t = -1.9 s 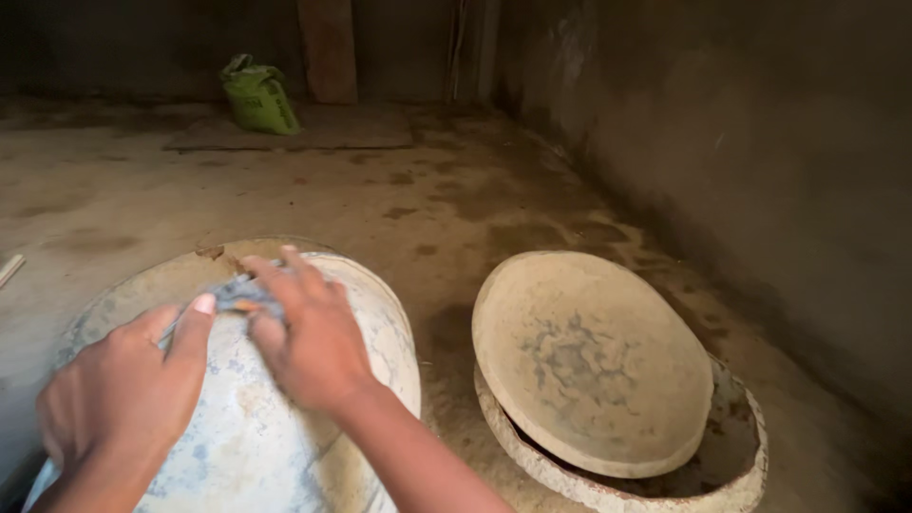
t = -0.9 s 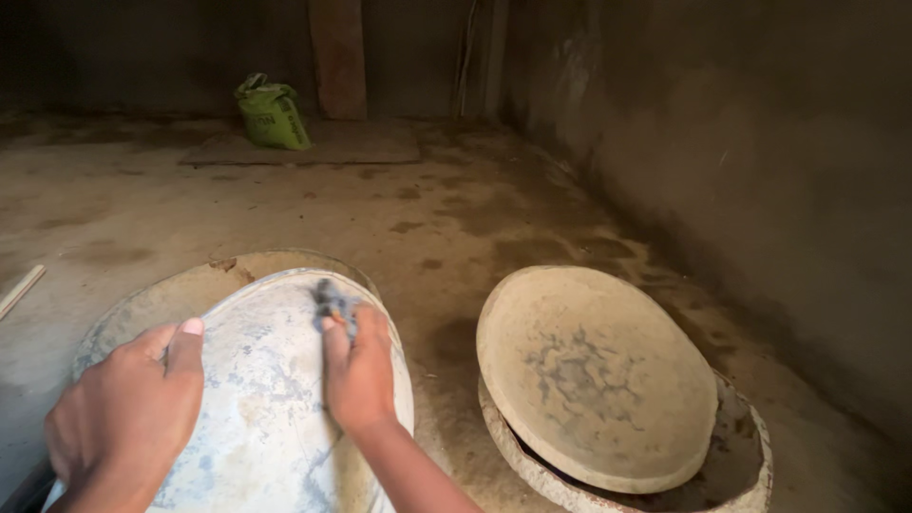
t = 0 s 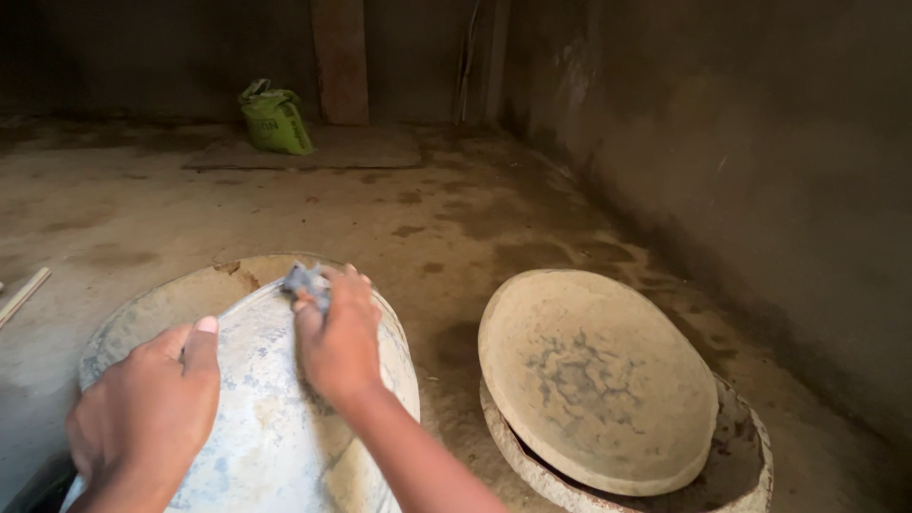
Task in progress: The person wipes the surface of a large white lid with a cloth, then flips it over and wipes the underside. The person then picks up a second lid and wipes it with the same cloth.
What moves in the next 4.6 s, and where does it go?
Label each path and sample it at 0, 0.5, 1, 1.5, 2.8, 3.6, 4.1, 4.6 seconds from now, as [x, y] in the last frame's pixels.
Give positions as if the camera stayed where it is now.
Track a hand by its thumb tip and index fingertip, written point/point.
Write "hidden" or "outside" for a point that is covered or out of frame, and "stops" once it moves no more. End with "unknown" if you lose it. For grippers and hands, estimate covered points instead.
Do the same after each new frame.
large white mottled basin-like lid: [264, 420] [264, 423] [270, 420] [252, 421] [228, 414] [234, 411] [229, 415] [216, 418]
small blue-grey patterned cloth: [306, 285] [239, 317] [342, 276] [278, 271] [271, 287] [335, 293] [259, 308] [258, 306]
left hand: [207, 330]/[195, 335] [209, 339]/[198, 338] [176, 363]/[148, 362] [97, 421]/[112, 421] [150, 323]/[150, 327] [171, 321]/[162, 312] [178, 319]/[173, 310] [155, 324]/[141, 315]
right hand: [303, 297]/[322, 266] [235, 335]/[242, 301] [340, 287]/[346, 276] [276, 293]/[290, 266] [261, 300]/[280, 299] [380, 266]/[371, 255] [271, 320]/[261, 303] [246, 340]/[254, 336]

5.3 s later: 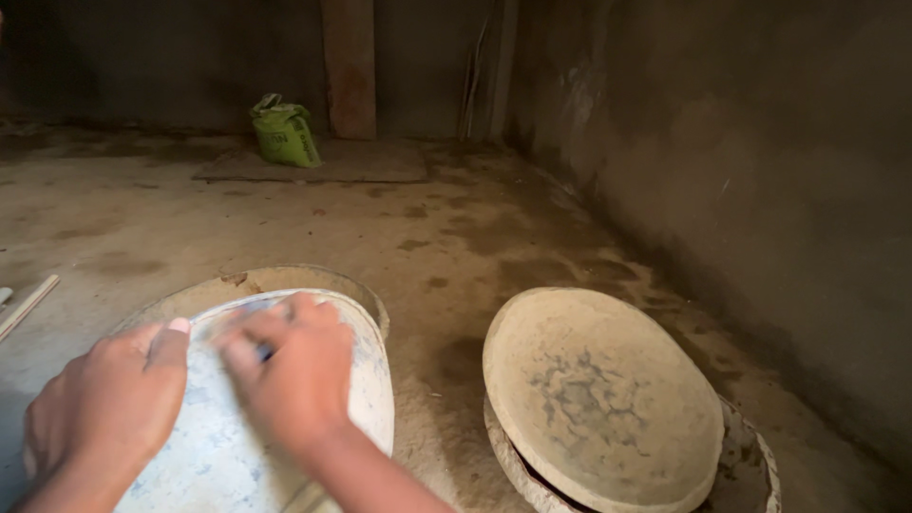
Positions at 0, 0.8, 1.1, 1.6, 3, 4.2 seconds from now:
large white mottled basin-like lid: [235, 430] [245, 424] [238, 431] [226, 426] outside [184, 497]
small blue-grey patterned cloth: [254, 331] [341, 306] [271, 334] [336, 326] [327, 431] [249, 426]
left hand: [176, 331]/[167, 328] [176, 334]/[170, 333] [165, 340]/[157, 340] [150, 339]/[139, 334] [163, 350]/[143, 316] [162, 356]/[159, 321]
right hand: [226, 346]/[233, 338] [317, 306]/[330, 310] [257, 340]/[258, 334] [325, 325]/[330, 321] [328, 437]/[319, 423] [242, 476]/[235, 450]

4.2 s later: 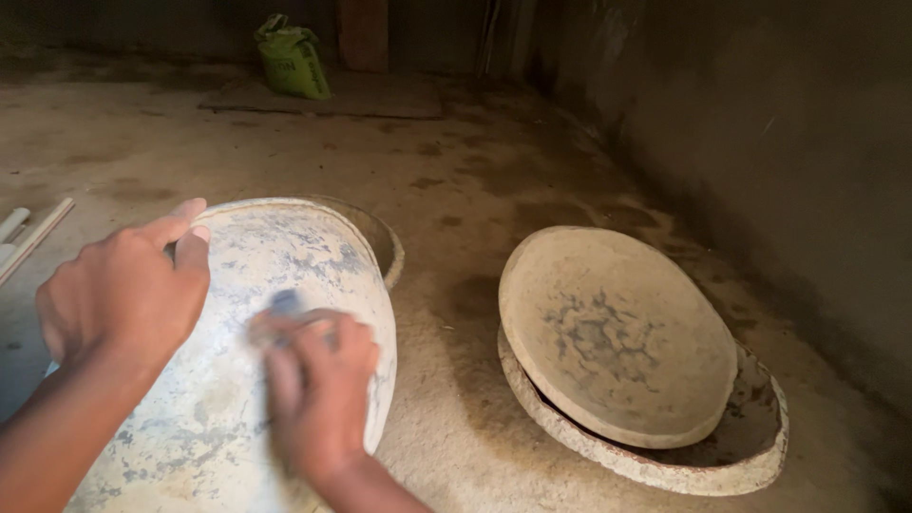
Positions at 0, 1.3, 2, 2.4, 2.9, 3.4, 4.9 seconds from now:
large white mottled basin-like lid: [221, 378] [226, 368] [241, 363] [249, 367] [254, 362] [270, 371] [227, 377]
small blue-grey patterned cloth: [281, 313] [273, 290] [344, 274] [251, 232] [396, 240] [346, 215] [373, 321]
left hand: [194, 245]/[188, 214] [179, 254]/[189, 213] [193, 253]/[203, 217] [211, 251]/[212, 227] [166, 258]/[163, 239] [150, 307]/[137, 348] [187, 291]/[144, 247]
right hand: [276, 357]/[269, 334] [268, 323]/[263, 297] [334, 282]/[334, 273] [245, 255]/[245, 200] [383, 245]/[382, 247] [323, 232]/[337, 232] [367, 320]/[380, 322]

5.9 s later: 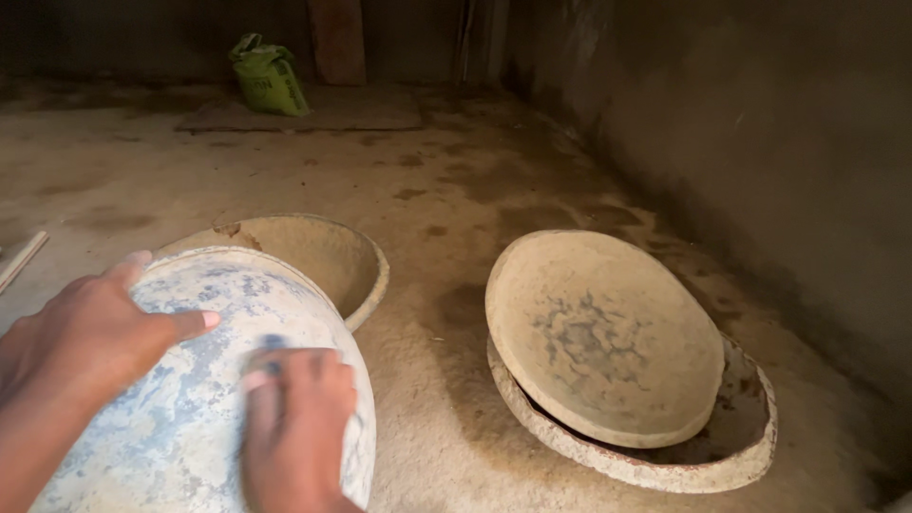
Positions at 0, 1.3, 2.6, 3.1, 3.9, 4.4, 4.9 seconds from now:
large white mottled basin-like lid: [200, 406] [187, 404] [192, 401] [199, 401] [260, 385] hidden hidden
small blue-grey patterned cloth: [266, 356] [343, 339] [315, 319] [304, 314] [507, 360] [543, 350] [511, 348]
left hand: [214, 331]/[121, 268] [204, 335]/[116, 269] [212, 328]/[138, 266] [210, 329]/[125, 266] [281, 305]/[213, 228] unknown
right hand: [257, 383]/[261, 365] [329, 336]/[344, 335] [307, 321]/[306, 319] [293, 323]/[295, 318] [500, 367]/[502, 358] [543, 367]/[534, 353] [513, 360]/[504, 351]

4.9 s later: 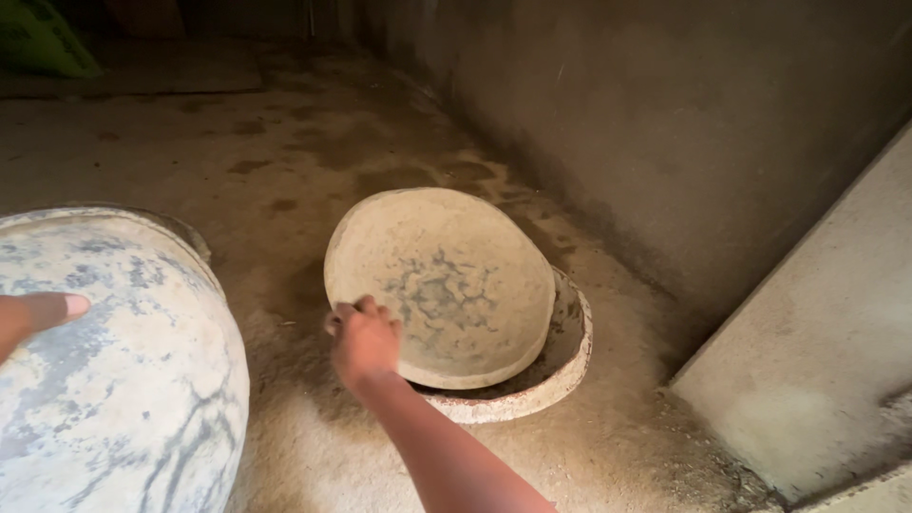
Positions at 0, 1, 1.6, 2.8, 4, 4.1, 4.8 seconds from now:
small blue-grey patterned cloth: [338, 318] [76, 267] [12, 252] outside outside outside outside
right hand: [340, 330]/[332, 321] [66, 274]/[55, 270] outside/[3, 239] outside outside outside outside

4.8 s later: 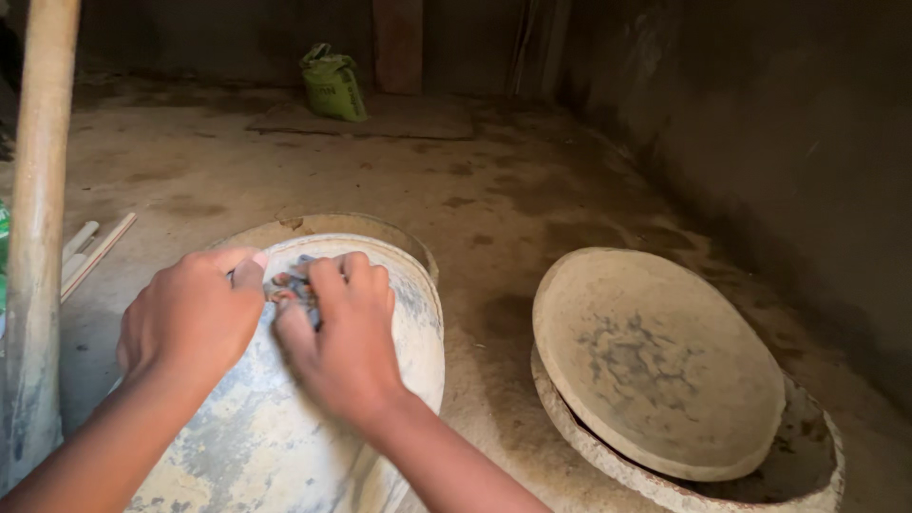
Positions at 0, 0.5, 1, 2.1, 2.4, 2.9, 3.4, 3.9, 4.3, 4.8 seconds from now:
large white mottled basin-like lid: [278, 399] [293, 389] [297, 390] [294, 386] [301, 381] [306, 376] [297, 380] [294, 371] [273, 383] [282, 371]
small blue-grey patterned cloth: [294, 286] [382, 259] [406, 261] [292, 276] [330, 246] [386, 252] [285, 264] [405, 255] [282, 292] [394, 270]
left hand: [255, 265]/[255, 255] [268, 261]/[271, 261] [279, 264]/[285, 263] [267, 255]/[265, 275] [279, 258]/[260, 255] [269, 278]/[255, 286] [296, 251]/[270, 293] [287, 259]/[284, 250] [250, 267]/[250, 260] [245, 268]/[247, 258]
right hand: [299, 304]/[309, 282] [371, 271]/[380, 263] [390, 265]/[397, 264] [291, 299]/[301, 271] [321, 256]/[325, 222] [371, 263]/[388, 254] [275, 286]/[293, 260] [387, 259]/[403, 254] [288, 305]/[300, 289] [379, 276]/[391, 270]

